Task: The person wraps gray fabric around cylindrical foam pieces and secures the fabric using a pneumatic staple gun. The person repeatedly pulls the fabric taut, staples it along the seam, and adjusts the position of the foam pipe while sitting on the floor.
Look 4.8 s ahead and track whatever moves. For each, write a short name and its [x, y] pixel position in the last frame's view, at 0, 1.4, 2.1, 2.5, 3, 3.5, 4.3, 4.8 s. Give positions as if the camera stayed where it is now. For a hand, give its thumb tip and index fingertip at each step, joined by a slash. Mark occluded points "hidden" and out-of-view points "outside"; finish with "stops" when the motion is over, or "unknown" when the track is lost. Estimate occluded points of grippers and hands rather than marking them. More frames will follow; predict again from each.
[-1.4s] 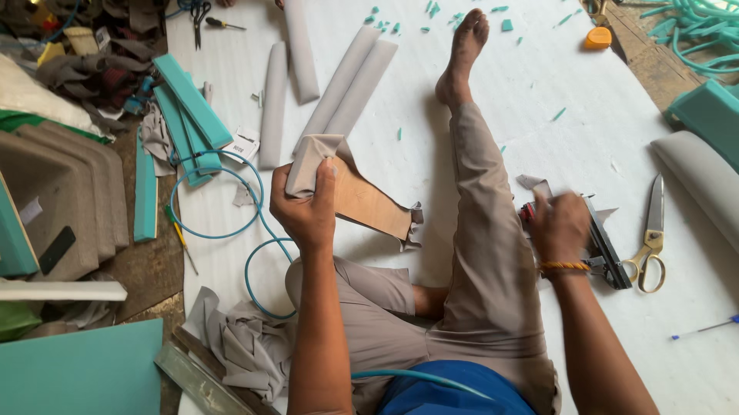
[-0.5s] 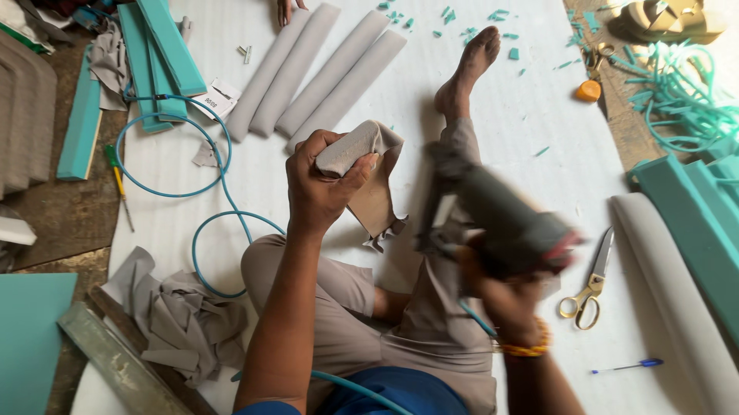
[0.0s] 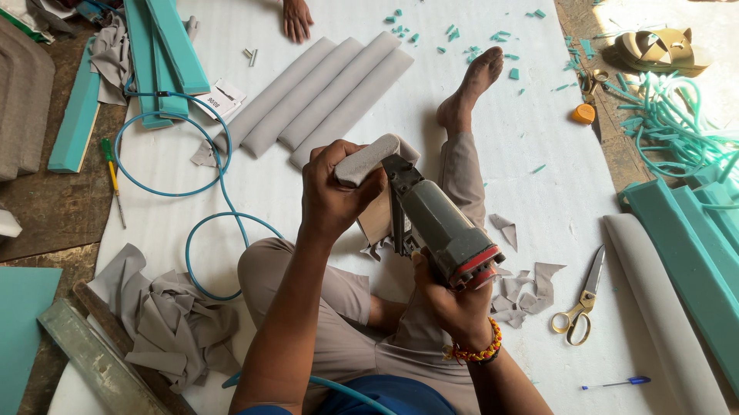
gray fabric-wrapped padded wooden board: [375, 194] [373, 175] [375, 197] [374, 191] [295, 194] [287, 220] [408, 194] [369, 270]
gray and red pneumatic staple gun: [439, 225] [419, 241] [519, 257] [587, 305] [555, 328] stops
left hand: [389, 175]/[367, 155] [392, 176]/[372, 163] [383, 176]/[360, 145] [359, 165]/[348, 132] [226, 171]/[222, 150] [208, 188]/[207, 183] [373, 220]/[371, 208] [339, 281]/[347, 269]
right hand: [416, 262]/[423, 254] [401, 280]/[406, 269] [491, 281]/[503, 269] [566, 314]/[582, 305] [487, 251]/[492, 245] [382, 234]/[389, 226] [363, 238]/[373, 233] [373, 263]/[376, 258]

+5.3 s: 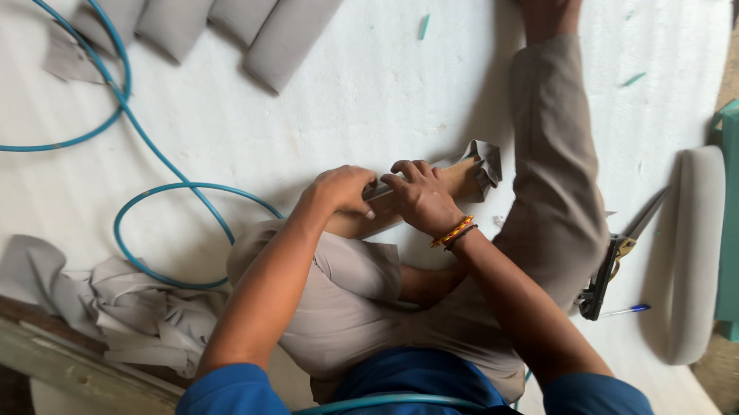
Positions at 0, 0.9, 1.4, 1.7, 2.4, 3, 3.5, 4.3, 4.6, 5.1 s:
gray fabric-wrapped padded wooden board: [375, 202] [392, 210] [396, 198] [396, 202] [396, 181] [390, 179] [407, 174] [419, 172] [414, 179] [379, 176]
gray and red pneumatic staple gun: [598, 280] hidden hidden hidden hidden hidden hidden outside [471, 182] [441, 179]
left hand: [367, 219]/[367, 189] [367, 193]/[371, 192] [377, 196]/[381, 192] [379, 192]/[380, 193] [378, 190]/[378, 187] [382, 206]/[379, 197] [394, 204]/[389, 191] [401, 196]/[396, 190] [397, 199]/[397, 194] [402, 199]/[402, 197]
right hand: [394, 209]/[388, 179] [401, 207]/[405, 165] [410, 193]/[403, 165] [404, 187]/[404, 166] [401, 180]/[397, 175] [396, 185]/[394, 174] [638, 217]/[657, 215] outside [450, 216]/[456, 207] [427, 212]/[438, 210]

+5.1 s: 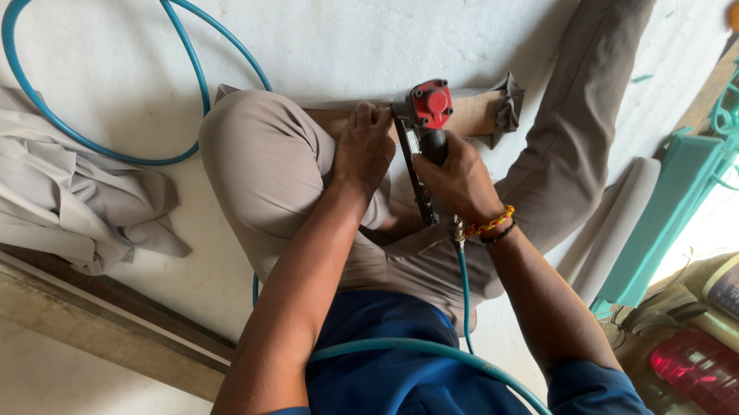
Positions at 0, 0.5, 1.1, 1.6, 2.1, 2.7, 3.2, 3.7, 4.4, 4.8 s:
gray fabric-wrapped padded wooden board: [352, 113] [393, 121] [385, 125] [396, 119] [400, 98] [396, 103] [383, 110] [395, 115] [426, 101] [427, 104]
gray and red pneumatic staple gun: [427, 133] [481, 145] [477, 146] [478, 143] [433, 152] [474, 138] [485, 140] [470, 140] [393, 153] [394, 149]
left hand: [373, 146]/[372, 145] [374, 144]/[372, 136] [375, 157]/[380, 144] [372, 130]/[369, 136] [367, 108]/[368, 111] [370, 113]/[375, 110] [371, 120]/[364, 99] [340, 111]/[346, 95] [344, 92]/[346, 94] [350, 106]/[346, 111]
right hand: [419, 162]/[427, 163] [462, 165]/[472, 158] [461, 164]/[469, 153] [463, 162]/[471, 148] [422, 179]/[434, 167] [454, 161]/[469, 149] [465, 159]/[482, 147] [455, 162]/[469, 142] [387, 183]/[402, 170] [388, 174]/[397, 157]

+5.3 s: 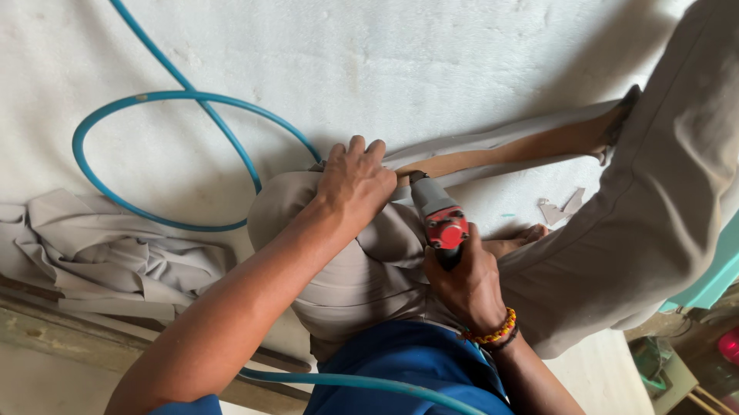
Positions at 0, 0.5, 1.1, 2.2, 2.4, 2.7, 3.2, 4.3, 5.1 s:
gray fabric-wrapped padded wooden board: [468, 156] [471, 155] [478, 165] [406, 184] [398, 192] [400, 191] [408, 180] [407, 166] [386, 182]
gray and red pneumatic staple gun: [439, 216] [436, 216] [614, 251] [528, 213] [525, 213] [531, 211] [528, 205] [631, 209] outside
left hand: [357, 200]/[364, 192] [368, 194]/[377, 188] [472, 187]/[488, 124] [477, 155]/[479, 150] [477, 148]/[477, 151] [476, 149]/[480, 146] [474, 178]/[489, 143] [480, 161]/[489, 144] [469, 159]/[463, 153]
right hand: [430, 250]/[452, 229] [422, 252]/[434, 245] [581, 273]/[598, 257] [519, 243]/[524, 240] [514, 241]/[521, 241] [520, 238]/[522, 237] [518, 231]/[523, 223] [600, 239]/[622, 217] outside

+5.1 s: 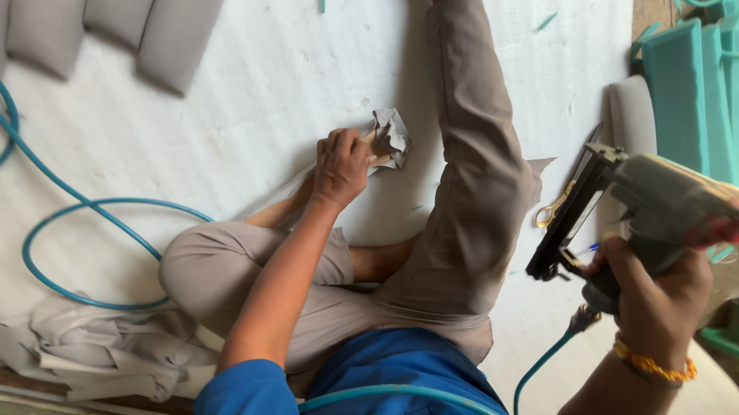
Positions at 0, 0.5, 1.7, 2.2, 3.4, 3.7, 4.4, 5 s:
gray fabric-wrapped padded wooden board: [303, 194] [303, 189] [470, 292] outside outside outside outside outside
gray and red pneumatic staple gun: [635, 219] [531, 244] [533, 273] stops
left hand: [370, 156]/[363, 153] [344, 164]/[325, 136] [233, 406]/[258, 307] outside/[510, 329] unknown
right hand: [612, 242]/[626, 239] [510, 263]/[538, 250] outside unknown

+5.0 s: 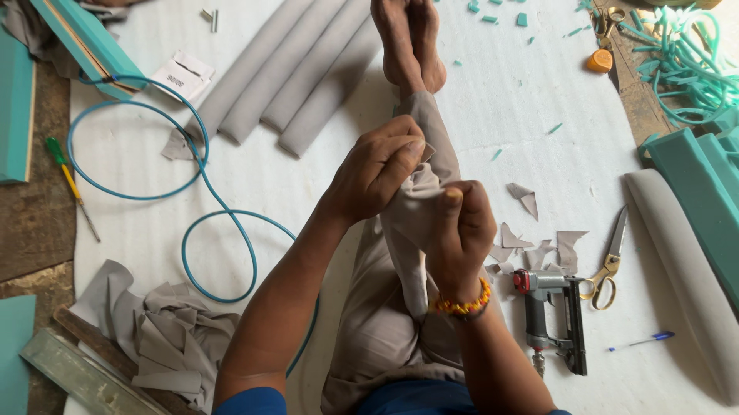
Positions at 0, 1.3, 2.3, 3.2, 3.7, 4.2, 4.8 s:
gray fabric-wrapped padded wooden board: [406, 231] [415, 221] [425, 239] [410, 246] [415, 246] [409, 246] [397, 253]
gray and red pneumatic staple gun: [552, 311] [552, 311] [552, 311] [552, 311] [576, 320] [590, 290] [460, 216]
left hand: [413, 141]/[409, 167] [416, 146]/[415, 165] [423, 193]/[420, 179] [397, 180]/[399, 165] [390, 205]/[390, 182] [377, 214]/[384, 183] [372, 202]/[371, 183]
right hand: [458, 191]/[439, 203] [446, 176]/[445, 180] [425, 165]/[424, 169] [465, 198]/[463, 201] [538, 334]/[571, 333] [578, 298]/[598, 285] [488, 225]/[455, 189]

